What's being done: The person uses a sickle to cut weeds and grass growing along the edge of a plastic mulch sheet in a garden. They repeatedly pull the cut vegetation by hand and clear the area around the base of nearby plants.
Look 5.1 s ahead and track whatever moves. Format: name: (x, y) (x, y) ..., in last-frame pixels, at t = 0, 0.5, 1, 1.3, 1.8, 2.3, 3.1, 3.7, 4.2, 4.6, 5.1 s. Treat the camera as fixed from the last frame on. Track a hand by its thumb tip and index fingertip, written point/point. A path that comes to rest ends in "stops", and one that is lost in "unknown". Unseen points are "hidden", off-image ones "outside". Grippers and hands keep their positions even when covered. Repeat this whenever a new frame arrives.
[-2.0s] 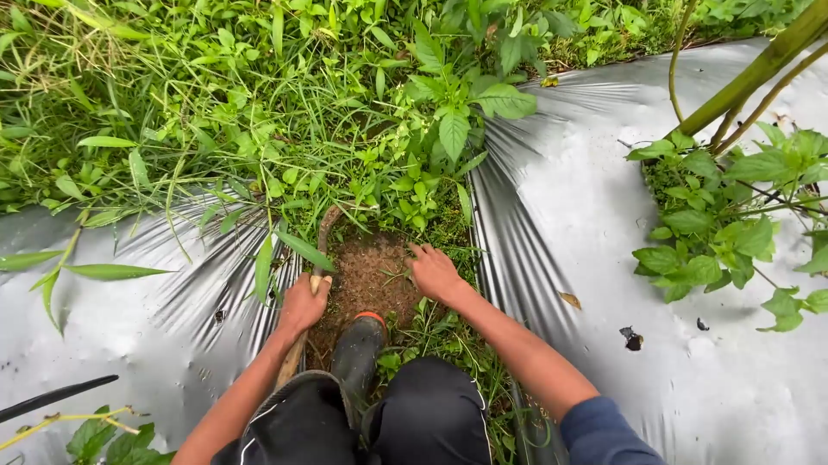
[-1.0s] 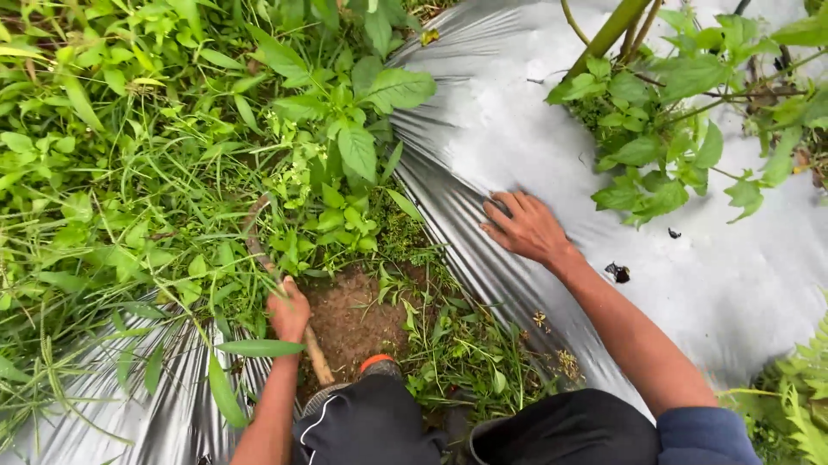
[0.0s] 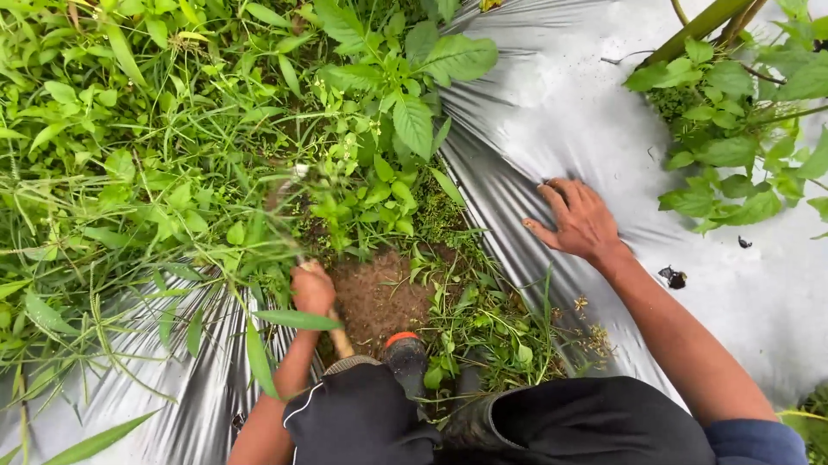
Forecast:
sickle with wooden handle: (303, 258) (328, 268) (321, 259) (354, 273) (315, 261) (331, 252) (352, 281) (346, 278) (344, 280) (333, 280) (328, 299)
left hand: (318, 265)/(310, 276) (348, 273)/(338, 283) (336, 266)/(332, 277) (366, 291)/(355, 295) (330, 269)/(324, 276) (350, 264)/(342, 267) (345, 286)/(342, 289) (357, 298)/(353, 297) (351, 306)/(345, 299) (349, 301)/(338, 294) (345, 324)/(335, 321)
right hand: (526, 219)/(541, 187) (524, 220)/(539, 186) (524, 217)/(539, 184) (523, 216)/(536, 183) (523, 218)/(536, 186) (521, 217)/(535, 184) (520, 218)/(533, 184) (518, 215)/(533, 184) (518, 214)/(533, 182) (520, 215)/(535, 183) (413, 263)/(412, 243)

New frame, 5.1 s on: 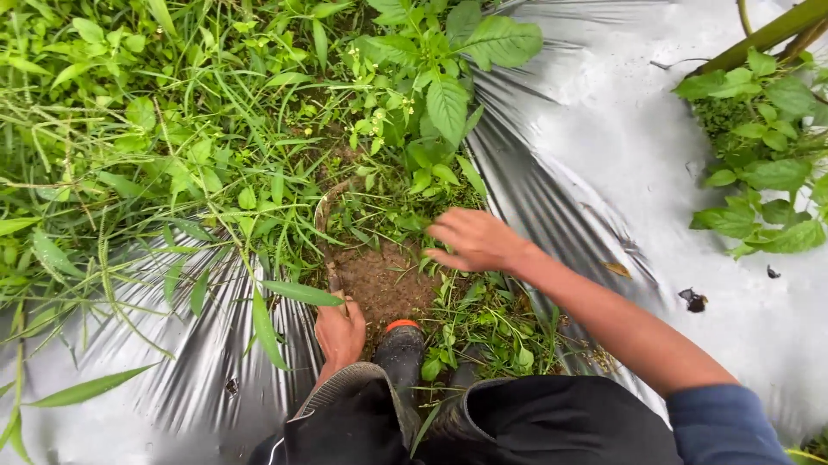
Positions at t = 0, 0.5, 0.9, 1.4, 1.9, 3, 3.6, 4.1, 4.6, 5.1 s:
sickle with wooden handle: (334, 279) (317, 276) (360, 266) (354, 249) (392, 270) (373, 258) (392, 268) (353, 238) (400, 281) (366, 239)
left hand: (348, 307)/(337, 302) (335, 305)/(315, 291) (366, 282)/(360, 285) (367, 265)/(353, 271) (392, 293)/(385, 297) (376, 279)/(366, 285) (394, 283)/(383, 286) (362, 252)/(353, 258) (401, 301)/(391, 301) (366, 255)/(358, 260)
right hand: (426, 255)/(427, 235) (401, 220)/(393, 209) (450, 274)/(453, 277) (461, 306)/(464, 308) (456, 308)/(460, 309) (458, 310)/(462, 309) (458, 311)/(461, 311) (458, 315)/(462, 313) (476, 305)/(470, 298) (471, 311)/(465, 306)

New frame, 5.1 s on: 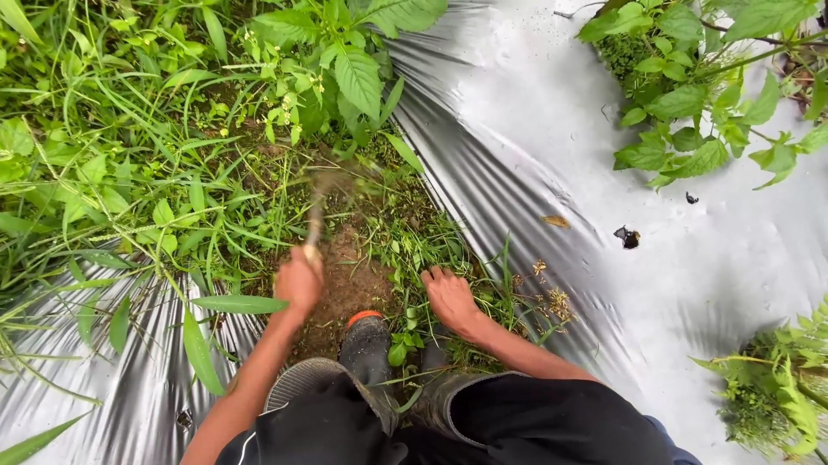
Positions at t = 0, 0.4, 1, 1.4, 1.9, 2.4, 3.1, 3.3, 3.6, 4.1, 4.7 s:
sickle with wooden handle: (312, 240) (306, 244) (336, 256) (309, 247) (307, 270) (307, 252) (320, 273) (321, 281) (332, 293) (333, 278) (334, 303)
bunch of cut weeds: hidden hidden (404, 240) (404, 240) (408, 251) (429, 261) (444, 257) stops
left hand: (315, 256)/(308, 263) (318, 260)/(311, 266) (341, 280)/(332, 278) (311, 268)/(306, 270) (316, 299)/(305, 299) (320, 264)/(313, 275) (334, 291)/(323, 295) (328, 297)/(317, 303) (339, 309)/(329, 317) (340, 292)/(331, 298) (336, 320)/(328, 324)
right hand: (434, 293)/(427, 289) (435, 287)/(428, 286) (433, 279)/(427, 279) (437, 271)/(430, 269) (392, 263)/(363, 223) (429, 280)/(434, 286) (433, 271)/(411, 258) (435, 283)/(420, 276) (437, 286)/(424, 276) (433, 280)/(420, 276) (428, 280)/(420, 278)

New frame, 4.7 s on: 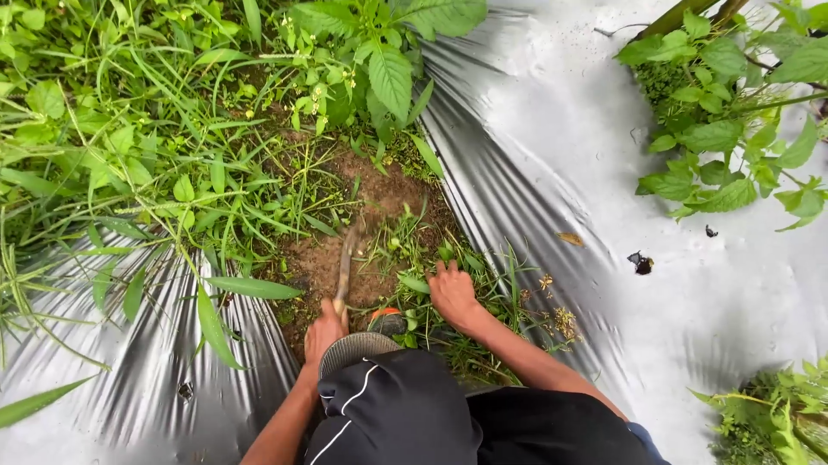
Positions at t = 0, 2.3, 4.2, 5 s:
sickle with wooden handle: (342, 292) (240, 363) (254, 371) (247, 314)
left hand: (342, 309)/(334, 312) (261, 377)/(264, 382) (275, 383)/(272, 398) (265, 328)/(273, 337)
right hand: (438, 280)/(429, 277) (236, 214)/(239, 205) (305, 221)/(285, 214) (278, 225)/(292, 233)

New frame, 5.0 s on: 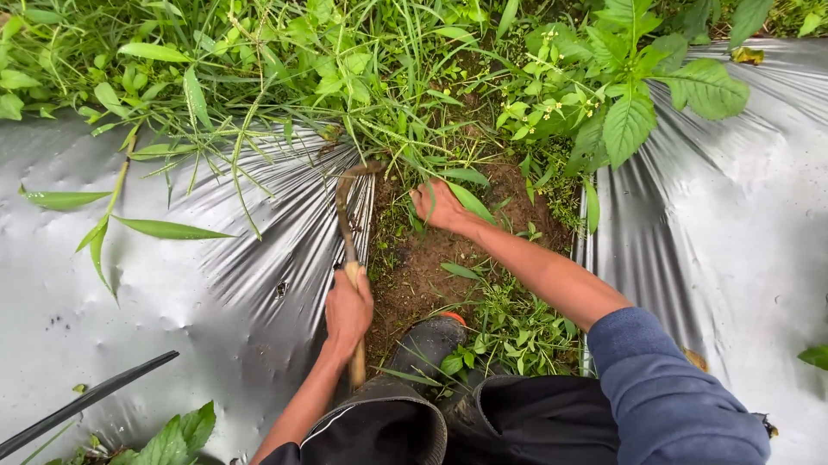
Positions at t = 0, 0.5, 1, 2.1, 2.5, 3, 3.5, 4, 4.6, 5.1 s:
sickle with wooden handle: (352, 258) (346, 298) (363, 267) (382, 247) (391, 238) (388, 238) (387, 243) (408, 222) (401, 246) (410, 238)
left hand: (361, 279)/(360, 290) (355, 317)/(346, 328) (373, 282)/(358, 288) (393, 263)/(383, 270) (402, 251)/(392, 253) (405, 254)/(389, 253) (402, 257)/(386, 257) (408, 246)/(406, 240) (407, 261)/(400, 282) (418, 260)/(404, 262)
right hand: (416, 199)/(423, 212) (426, 198)/(421, 190) (445, 182)/(434, 169) (558, 203)/(563, 216) stops

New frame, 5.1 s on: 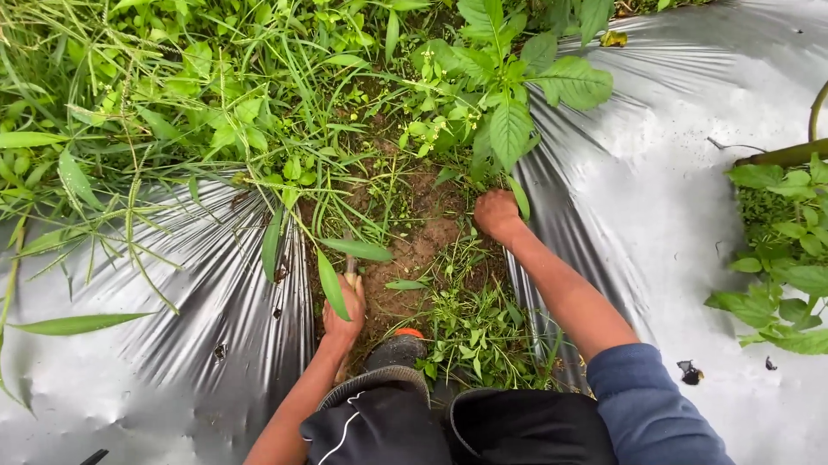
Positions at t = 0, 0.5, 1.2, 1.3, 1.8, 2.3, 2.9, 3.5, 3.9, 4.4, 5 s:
sickle with wooden handle: (351, 269) (333, 265) (361, 244) (362, 218) (363, 232) (356, 227) (369, 267) (355, 264) (356, 275) (351, 313) (300, 341)
left hand: (362, 290)/(350, 293) (352, 286)/(340, 293) (373, 251)/(369, 257) (370, 235)/(362, 239) (372, 241)/(357, 240) (367, 250)/(360, 252) (372, 278)/(361, 272) (371, 294)/(363, 296) (362, 306)/(349, 306) (357, 331)/(345, 334) (319, 357)/(303, 364)
right hand: (485, 207)/(491, 218) (485, 202)/(491, 217) (483, 210)/(489, 221) (483, 210)/(488, 221) (481, 209)/(487, 217) (483, 208)/(491, 217) (486, 207)/(490, 213) (482, 206)/(487, 210) (482, 208)/(486, 207) (481, 207)/(486, 209) (372, 235)/(356, 194)

